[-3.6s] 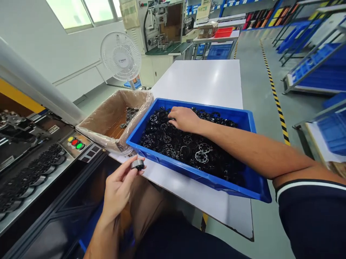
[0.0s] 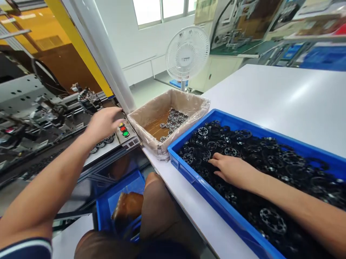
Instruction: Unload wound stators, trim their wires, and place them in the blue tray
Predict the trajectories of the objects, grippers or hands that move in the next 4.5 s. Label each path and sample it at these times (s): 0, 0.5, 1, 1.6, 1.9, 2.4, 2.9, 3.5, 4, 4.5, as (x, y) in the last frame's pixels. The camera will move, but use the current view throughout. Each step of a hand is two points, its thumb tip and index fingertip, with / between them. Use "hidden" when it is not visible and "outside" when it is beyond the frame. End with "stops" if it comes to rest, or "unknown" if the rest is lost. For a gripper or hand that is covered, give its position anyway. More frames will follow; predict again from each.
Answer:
silver stator core: hidden hidden (161, 129) (185, 219) (188, 219) (187, 212) (187, 214) (190, 208) (168, 194) (174, 200)
black plastic end cap: hidden hidden hidden (194, 226) (196, 227) (196, 217) (196, 221) (195, 214) (164, 196) hidden
left hand: (124, 120)/(122, 112) (174, 121)/(171, 120) (162, 136)/(163, 122) (199, 255)/(192, 203) (203, 246)/(194, 201) (202, 236)/(191, 194) (200, 239)/(191, 195) (192, 220)/(197, 192) (179, 204)/(177, 183) (186, 220)/(182, 183)
right hand: (217, 168)/(212, 165) (220, 164)/(215, 170) (212, 158)/(211, 165) (200, 221)/(193, 221) (201, 229)/(193, 220) (200, 231)/(198, 212) (198, 234)/(197, 211) (195, 216)/(192, 184) (218, 153)/(223, 156) (201, 184)/(198, 176)

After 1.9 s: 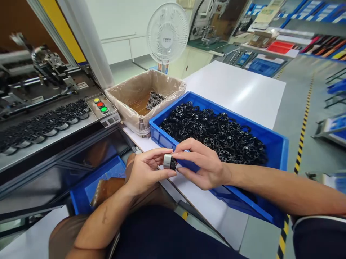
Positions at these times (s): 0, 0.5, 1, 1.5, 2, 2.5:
silver stator core: (168, 161) (167, 157) (167, 159) (169, 156) (151, 153) (156, 153)
black plastic end cap: (174, 163) (174, 160) (173, 162) (172, 160) (147, 156) hidden
left hand: (178, 173)/(172, 151) (177, 171)/(170, 147) (176, 174)/(170, 148) (171, 164)/(175, 146) (161, 158)/(159, 145) (166, 163)/(163, 141)
right hand: (177, 166)/(172, 157) (176, 166)/(175, 154) (175, 169)/(175, 155) (173, 160)/(171, 139) (190, 127)/(193, 128) (178, 138)/(175, 134)

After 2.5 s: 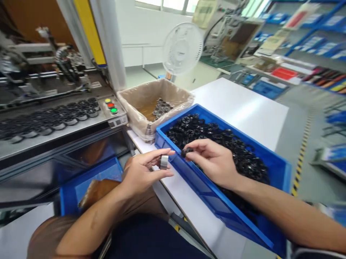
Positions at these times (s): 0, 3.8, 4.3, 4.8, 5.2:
silver stator core: hidden hidden hidden (150, 97) (161, 151)
right hand: (187, 150)/(185, 145) (200, 148)/(199, 153) unknown

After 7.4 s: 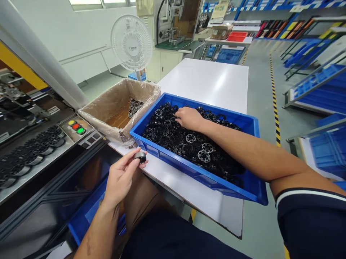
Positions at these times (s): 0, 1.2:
silver stator core: (139, 155) (146, 166)
left hand: (141, 159)/(141, 148) (160, 173)/(151, 152)
right hand: (169, 119)/(175, 123) (158, 170)/(148, 160)

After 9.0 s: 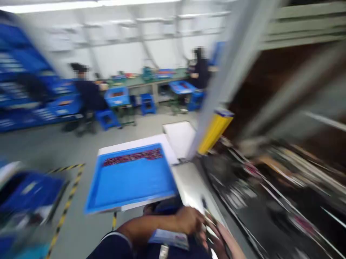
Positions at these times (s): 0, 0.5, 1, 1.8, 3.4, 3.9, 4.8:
green and black pliers: (209, 219) (217, 224) (227, 228) (244, 166) (285, 213) (296, 226) outside

